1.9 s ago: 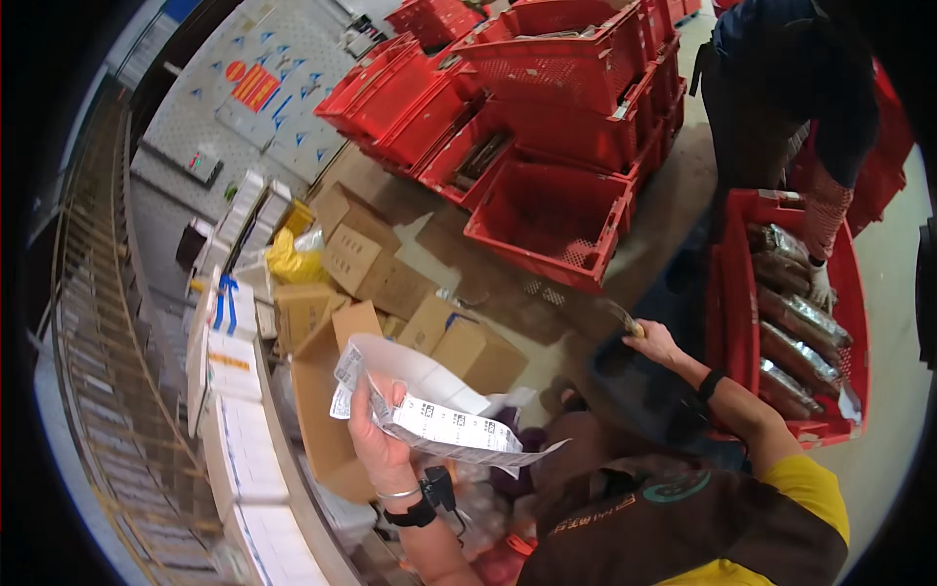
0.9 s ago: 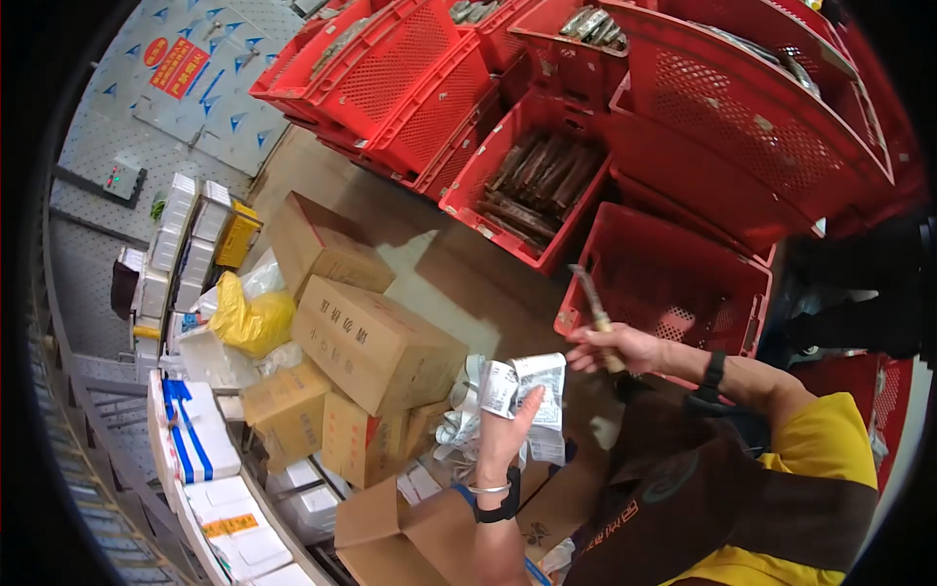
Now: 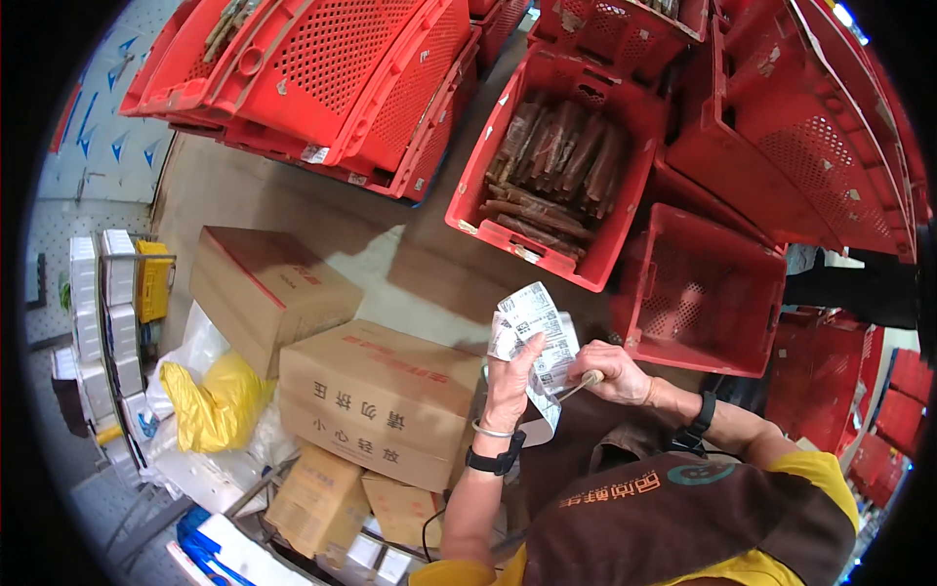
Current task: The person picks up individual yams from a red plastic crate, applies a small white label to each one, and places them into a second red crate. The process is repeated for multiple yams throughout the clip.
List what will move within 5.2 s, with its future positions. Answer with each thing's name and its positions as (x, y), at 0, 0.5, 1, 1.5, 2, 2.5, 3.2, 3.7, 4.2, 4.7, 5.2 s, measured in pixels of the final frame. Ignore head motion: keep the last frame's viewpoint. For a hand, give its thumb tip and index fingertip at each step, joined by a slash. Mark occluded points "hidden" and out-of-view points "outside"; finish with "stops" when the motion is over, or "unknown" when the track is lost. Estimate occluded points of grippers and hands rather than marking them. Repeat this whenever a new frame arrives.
curved knife with wooden handle: (581, 384) (501, 275) (735, 168) (823, 48) (626, 159) (636, 188) (644, 150) (653, 156) stops
strip of white labels: (533, 344) (448, 370) (443, 346) (458, 277) (473, 329) (491, 318) (513, 291) (513, 286) (522, 256) (492, 285) (534, 267)
left hand: (541, 339)/(529, 313) (475, 409)/(466, 393) (462, 337)/(452, 313) (442, 262)/(429, 234) (460, 352)/(449, 327) (483, 351)/(474, 320) (507, 296)/(486, 276) (509, 299)/(500, 281) (533, 267)/(525, 247) (491, 291)/(494, 276) (477, 295)/(459, 281)
right hand: (577, 381)/(576, 376) (504, 302)/(511, 289) (716, 202)/(728, 191) (832, 85)/(824, 84) (625, 167)/(631, 170) (634, 200)/(639, 196) (645, 164)/(654, 168) (651, 172)/(668, 173) (537, 247)/(539, 229) (521, 289)/(517, 265) (544, 277)/(543, 267)

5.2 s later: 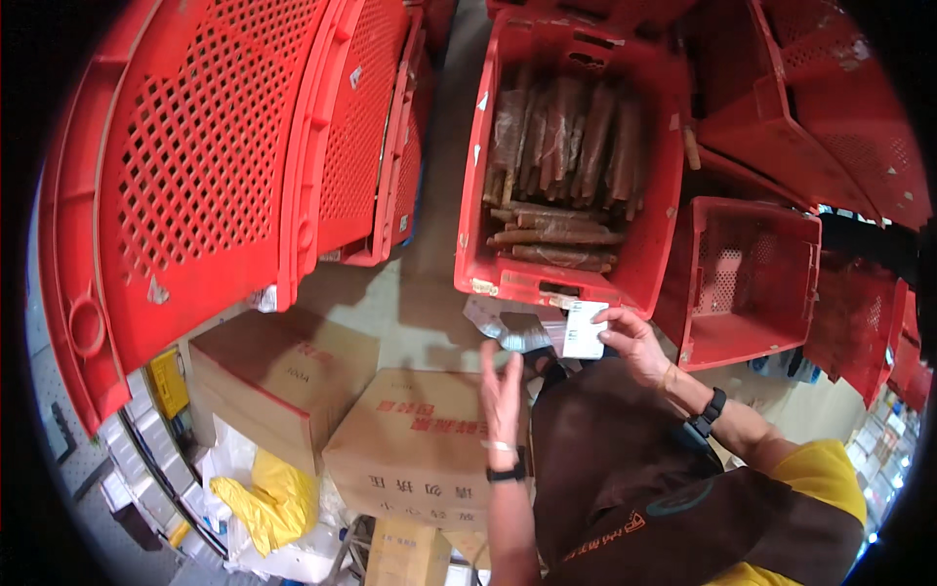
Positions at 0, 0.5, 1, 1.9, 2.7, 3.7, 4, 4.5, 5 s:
strip of white labels: (580, 330) (550, 344) (576, 306) (547, 282) (559, 296) (542, 278) (506, 283) (499, 298) (509, 265)
small white label: hidden hidden hidden (603, 210) (629, 142) (590, 155) stops
left hand: (515, 364)/(487, 350) (550, 346)/(563, 345) (563, 301)/(582, 316) (560, 287)/(572, 288) (565, 302)/(575, 283) (497, 252)/(503, 230) (496, 300)/(502, 308) (514, 301)/(524, 302) (518, 263)/(528, 263)
right hand: (595, 339)/(591, 326) (574, 351)/(560, 317) (608, 322)/(599, 288) (619, 223)/(601, 216) (626, 154)/(631, 144) (556, 270)/(548, 275) (524, 252)/(516, 230) (524, 313)/(514, 280) (549, 222)/(529, 204)

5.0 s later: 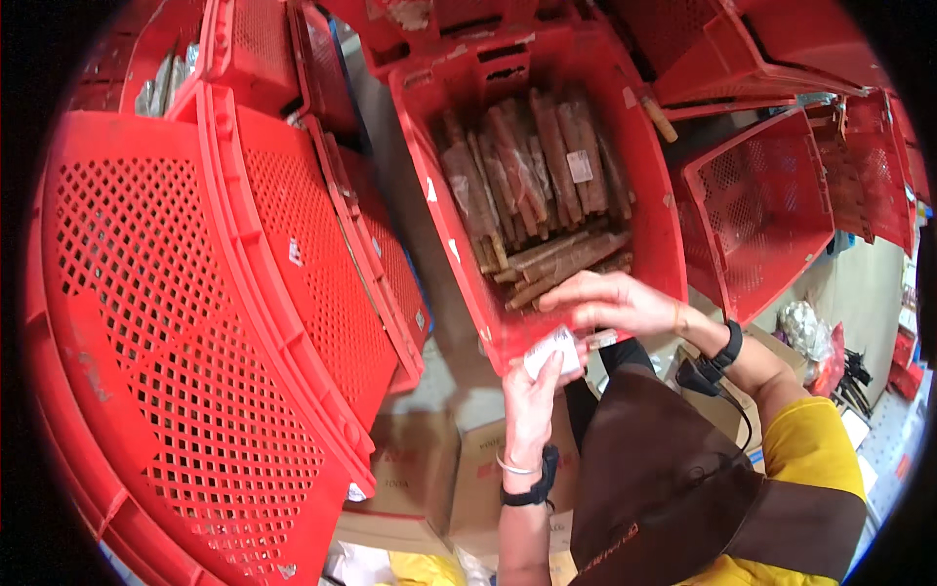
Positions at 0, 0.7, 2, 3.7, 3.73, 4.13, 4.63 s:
strip of white labels: (553, 356) (581, 354) (531, 353) (546, 398) (544, 396) (542, 397) (537, 402)
small white label: (545, 303) (542, 144) (520, 160) stops
small white label: hidden hidden hidden hidden hidden (487, 218) (468, 180)
left hand: (562, 354)/(570, 343) (592, 368)/(602, 342) (548, 364)/(555, 355) (551, 390)/(554, 365) (551, 389)/(553, 364) (547, 390)/(544, 366) (543, 391)/(537, 369)
right hand: (577, 314)/(550, 297) (560, 161)/(557, 159) (557, 365)/(529, 350) (470, 246)/(467, 214) (471, 241)/(466, 209) (497, 199)/(498, 186) (473, 190)/(480, 195)

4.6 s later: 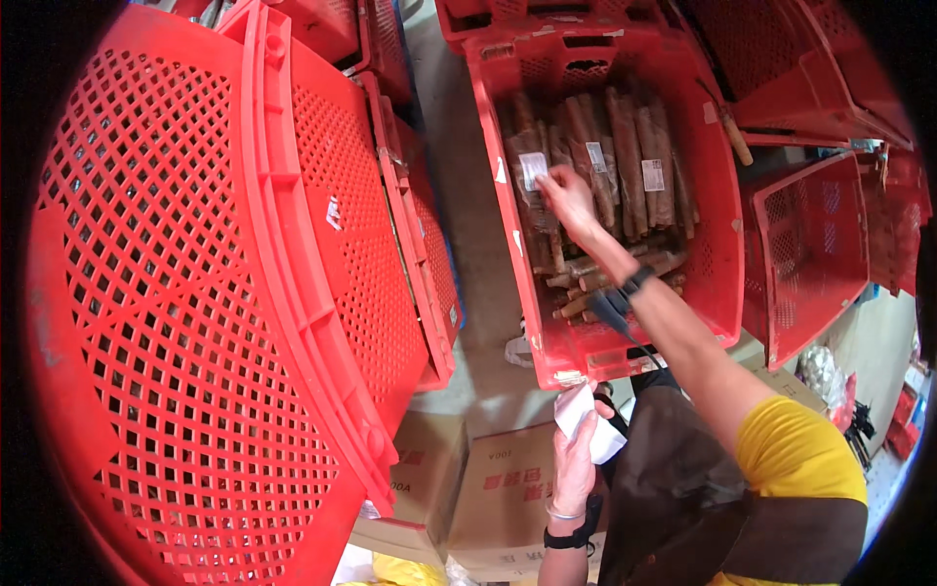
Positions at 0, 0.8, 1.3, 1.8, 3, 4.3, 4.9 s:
strip of white labels: (587, 422) (571, 436) (576, 441) (580, 471) (630, 463) (587, 492) (644, 461)
plastic-wrapped yam pack: (531, 182) (531, 182) (525, 178) (579, 222) (820, 243) (776, 185) (776, 185)
plastic-wrapped yam pack: (654, 168) (654, 168) (654, 168) (654, 168) (654, 168) (631, 173) (789, 278)
small white label: (653, 176) (653, 176) (653, 176) (653, 176) (653, 176) (628, 178) hidden
small white label: (534, 170) (520, 182) (518, 169) (569, 219) (816, 238) (777, 184) (777, 184)
left hand: (596, 411)/(591, 386) (550, 424)/(567, 397) (555, 437)/(570, 410) (553, 465)/(571, 437) (615, 494)/(604, 457) (557, 484)/(568, 458) (637, 446)/(638, 414)
right hand: (540, 181)/(545, 188) (536, 212)/(560, 196) (520, 198)/(527, 193) (584, 246)/(561, 235) (812, 240)/(803, 231) (624, 170)/(650, 166) (779, 315)/(773, 263)

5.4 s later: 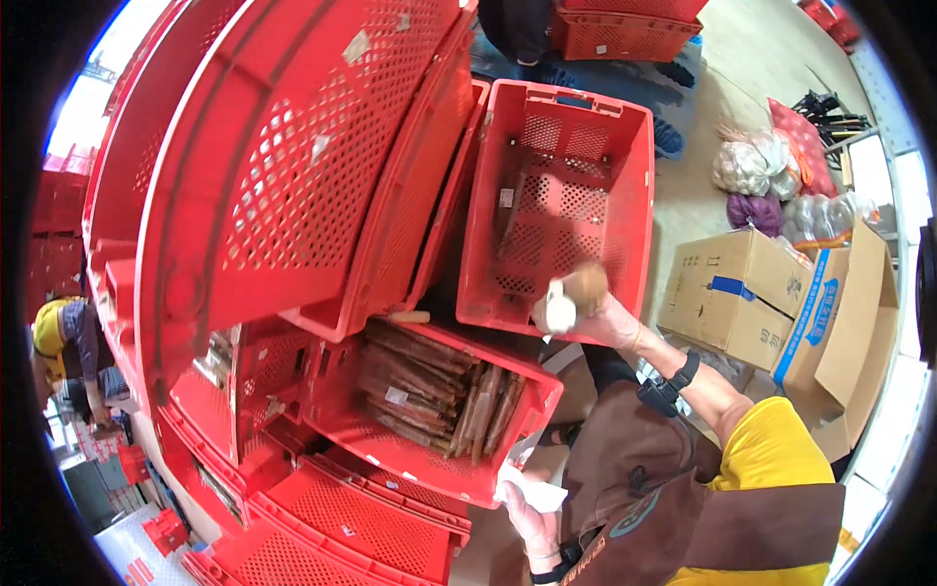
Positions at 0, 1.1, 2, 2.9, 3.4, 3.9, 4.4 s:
strip of white labels: (530, 488) (556, 503) (554, 548) (528, 559) (528, 532) (553, 480) (536, 494)
plastic-wrapped yam pack: (571, 299) (534, 205) stops
plastic-wrapped yam pack: (401, 400) (401, 400) (397, 395) (454, 478) (535, 346) (559, 203) (551, 213)
small white label: (397, 396) (397, 396) (394, 395) (465, 364) (541, 327) hidden hidden
left hand: (503, 483)/(512, 461) (529, 503)/(535, 485) (537, 557)/(537, 541) (511, 566)/(511, 546) (496, 531)/(501, 507) (527, 478)/(535, 469) (524, 496)/(528, 483)
right hand: (565, 326)/(551, 288) (443, 366)/(442, 367) (392, 403)/(401, 375) (457, 492)/(425, 471) (542, 313)/(532, 319) (554, 203)/(553, 212) (500, 452)/(485, 449)

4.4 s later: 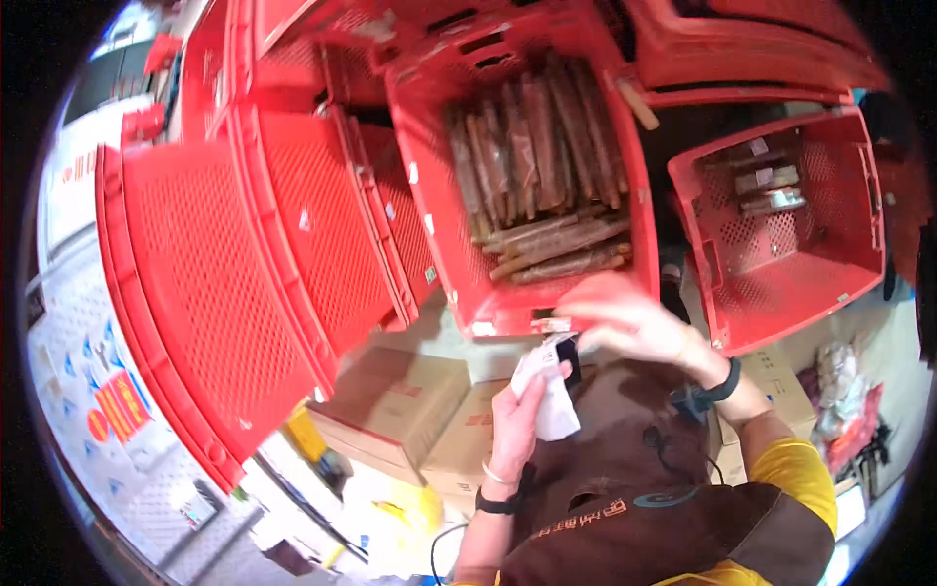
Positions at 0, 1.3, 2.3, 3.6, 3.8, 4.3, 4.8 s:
strip of white labels: (546, 390) (491, 382) (496, 355) (491, 360) (479, 348) (491, 366) (467, 382)
small white label: hidden (544, 129) (521, 139) stops
small white label: hidden hidden hidden hidden hidden (471, 165) (508, 154)
left hand: (536, 382)/(548, 370) (485, 383)/(501, 354) (511, 352)/(524, 350) (488, 336)/(502, 321) (487, 339)/(502, 330) (494, 372)/(515, 364) (469, 381)/(485, 367)
right hand: (592, 327)/(577, 304) (536, 170)/(536, 136) (515, 345)/(508, 339) (525, 215)/(516, 185) (489, 336)/(479, 319) (480, 176)/(484, 170) (499, 165)/(524, 154)

